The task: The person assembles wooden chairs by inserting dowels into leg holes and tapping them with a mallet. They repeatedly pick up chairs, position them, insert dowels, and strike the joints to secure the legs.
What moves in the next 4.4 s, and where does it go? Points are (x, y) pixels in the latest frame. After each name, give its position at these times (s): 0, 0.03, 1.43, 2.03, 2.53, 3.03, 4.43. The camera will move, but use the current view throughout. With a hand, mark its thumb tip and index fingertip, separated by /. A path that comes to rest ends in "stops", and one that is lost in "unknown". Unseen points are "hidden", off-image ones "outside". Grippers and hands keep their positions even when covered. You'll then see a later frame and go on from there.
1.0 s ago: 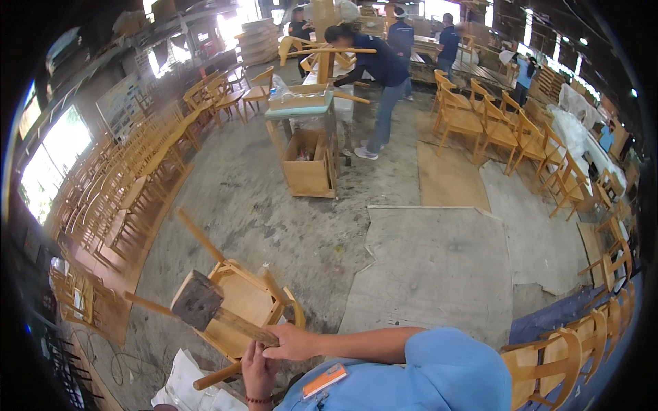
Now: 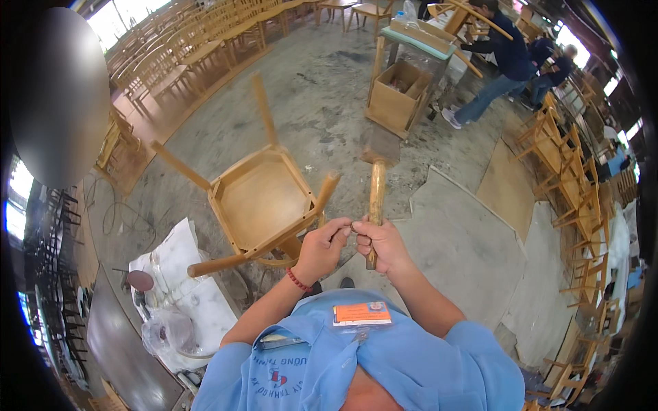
wooden-handled mallet: (378, 177) (377, 175) (376, 186) (368, 177) (533, 86) (402, 141) (284, 63)
left hand: (346, 231)/(347, 223) (347, 233)/(348, 224) (332, 167)/(338, 164) (332, 170)/(336, 168) (309, 178)/(314, 177) (303, 227)/(308, 225) (256, 70)/(264, 71)
right hand: (356, 222)/(364, 221) (356, 222)/(365, 221) (391, 236)/(390, 219) (399, 219)/(400, 199) (475, 188)/(469, 150) (409, 210)/(411, 196) (292, 89)/(300, 97)

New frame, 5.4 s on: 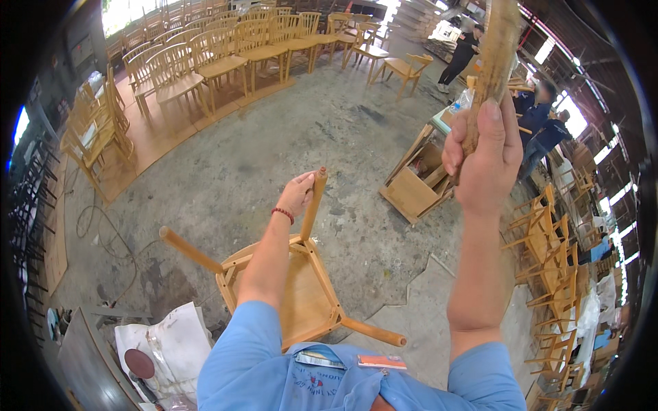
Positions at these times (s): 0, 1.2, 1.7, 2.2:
wooden-handled mallet: (501, 36) (413, 220) (254, 194) (208, 217)
left hand: (313, 175)/(321, 173) (391, 310)/(394, 296) (230, 238)/(232, 230) (169, 219)/(178, 214)
right hand: (465, 110)/(459, 84) (399, 301)/(399, 283) (268, 245)/(274, 248) (240, 259)/(252, 263)

